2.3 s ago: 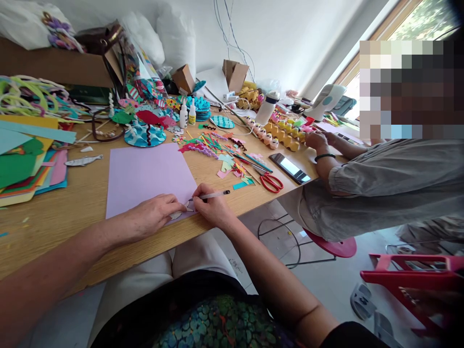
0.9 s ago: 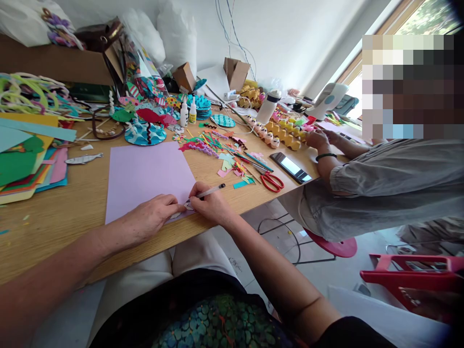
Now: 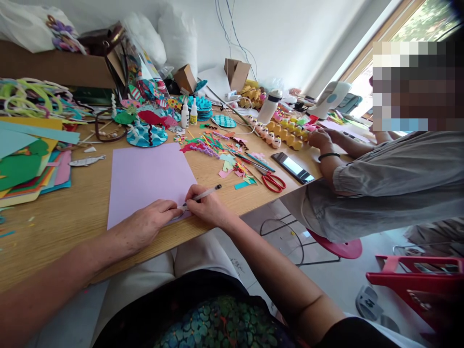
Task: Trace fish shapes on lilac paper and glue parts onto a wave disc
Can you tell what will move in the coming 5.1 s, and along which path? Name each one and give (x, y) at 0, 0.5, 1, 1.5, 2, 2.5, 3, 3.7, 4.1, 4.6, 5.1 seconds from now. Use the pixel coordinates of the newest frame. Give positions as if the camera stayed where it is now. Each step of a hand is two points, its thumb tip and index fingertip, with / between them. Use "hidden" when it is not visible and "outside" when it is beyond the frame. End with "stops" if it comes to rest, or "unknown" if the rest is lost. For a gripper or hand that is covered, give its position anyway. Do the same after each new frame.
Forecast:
clear pen with black end: (203, 195) (193, 193) (187, 193) (182, 193) (194, 208) (195, 207) (192, 204) (186, 192) (184, 193) (181, 194) (173, 193)
white paper fish template: (180, 212) (180, 210) (175, 210) (174, 210) (172, 209) (169, 213) (170, 212) (168, 212) (168, 212) (167, 212) (165, 215)
left hand: (164, 218)/(184, 215) (162, 225)/(183, 217) (161, 229)/(181, 218) (160, 228)/(180, 219) (161, 226)/(181, 216) (167, 239)/(183, 223) (172, 229)/(181, 218) stops
right hand: (189, 203)/(188, 204) (181, 203)/(180, 203) (176, 204)/(175, 204) (170, 205)/(170, 205) (177, 204)/(175, 204) (178, 204)/(175, 203) (177, 203)/(174, 204) (174, 204)/(172, 204) (173, 204)/(171, 205) (170, 207)/(168, 207) (164, 209)/(162, 211)

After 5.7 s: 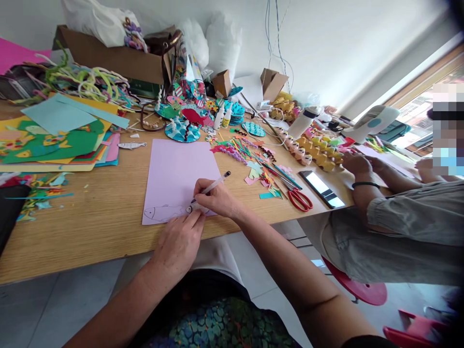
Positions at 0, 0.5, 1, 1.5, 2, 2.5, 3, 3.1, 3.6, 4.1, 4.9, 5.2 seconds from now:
clear pen with black end: (210, 188) (207, 191) (203, 191) (204, 192) (204, 194) (204, 194) (203, 194) (204, 195) (206, 193) (204, 195) (216, 189) (222, 203)
left hand: (196, 225)/(204, 215) (196, 226)/(204, 214) (197, 226)/(203, 219) (198, 226)/(201, 224) (196, 227)/(200, 226) (196, 227)/(199, 229) (196, 227)/(198, 230) (196, 227)/(198, 231) (195, 227)/(200, 225) (196, 228)/(199, 229) (197, 227)/(203, 217) (197, 225)/(204, 216)
right hand: (198, 199)/(197, 200) (198, 201)/(196, 202) (193, 205)/(191, 205) (193, 206)/(192, 206) (194, 206)/(192, 207) (194, 207)/(192, 207) (193, 207)/(192, 208) (193, 207)/(191, 209) (194, 206)/(192, 207) (193, 208)/(191, 208) (201, 197)/(199, 198) (207, 200)/(204, 200)

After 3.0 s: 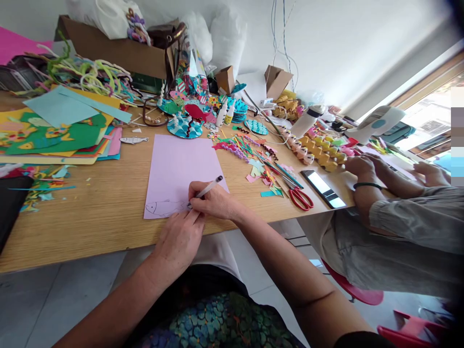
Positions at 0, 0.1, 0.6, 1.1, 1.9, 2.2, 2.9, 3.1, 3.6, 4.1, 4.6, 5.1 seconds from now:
clear pen with black end: (205, 190) (206, 191) (208, 189) (206, 191) (218, 185) (224, 200) (251, 193) (240, 205) (218, 205) (217, 205) (219, 206) (223, 206)
white paper fish template: (192, 206) (192, 206) (194, 204) (192, 206) (199, 203) (198, 203) (205, 204) (200, 206) (191, 205) (191, 205) (193, 207) (197, 207)
left hand: (197, 223)/(199, 226) (197, 223)/(198, 227) (196, 223)/(201, 221) (196, 223)/(199, 225) (197, 223)/(204, 213) (198, 220)/(205, 213) (196, 202)/(201, 211) (196, 200)/(200, 208) (193, 198)/(196, 205) (191, 200)/(196, 204) (195, 203)/(198, 206) (198, 203)/(200, 205)
right hand: (195, 203)/(193, 204) (194, 203)/(193, 204) (196, 202)/(194, 202) (194, 203)/(193, 204) (202, 193)/(201, 194) (209, 196)/(205, 196) (229, 191)/(228, 193) (218, 206)/(216, 208) (200, 208)/(197, 209) (198, 209)/(196, 210) (202, 210)/(199, 212) (208, 212)/(207, 213)

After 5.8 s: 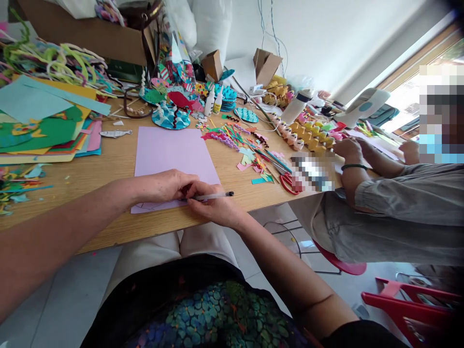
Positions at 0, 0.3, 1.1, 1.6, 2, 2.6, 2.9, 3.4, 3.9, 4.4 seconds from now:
clear pen with black end: (210, 196) (206, 198) (216, 195) (239, 188) (225, 200) stops
white paper fish template: hidden hidden (188, 197) (195, 194) (196, 194) (198, 192) (198, 192) (142, 166) (187, 189) (197, 192)
left hand: (184, 195)/(186, 197) (184, 194)/(184, 196) (184, 195)/(191, 196) (182, 194)/(190, 197) (183, 195)/(189, 195) (188, 199)/(198, 194) (188, 200)/(199, 192) (139, 170)/(148, 161) (180, 192)/(191, 187) (187, 195)/(201, 191)
right hand: (191, 202)/(189, 203) (188, 202)/(186, 204) (200, 202)/(198, 203) (216, 189)/(212, 190) (215, 196)/(207, 188) (214, 193)/(207, 188) (214, 194)/(208, 187) (216, 193)/(209, 186) (216, 193)/(210, 187) (214, 196)/(210, 186)

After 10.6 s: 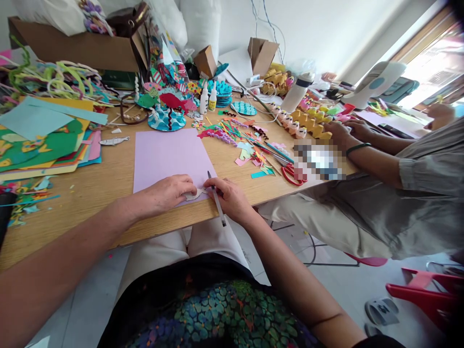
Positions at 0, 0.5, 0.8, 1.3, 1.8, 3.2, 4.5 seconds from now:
clear pen with black end: (216, 199) (234, 189) (220, 193) (214, 195) (215, 197) (226, 185) (225, 187)
left hand: (185, 195)/(194, 199) (185, 195)/(195, 198) (186, 195)/(194, 199) (193, 194)/(194, 200) (194, 195)/(194, 200) (185, 195)/(193, 198) (184, 196)/(193, 198)
right hand: (211, 191)/(203, 187) (213, 191)/(207, 193) (202, 199)/(199, 200) (198, 202)/(195, 202) (199, 202)/(196, 203) (209, 191)/(209, 192) (209, 194)/(208, 195)

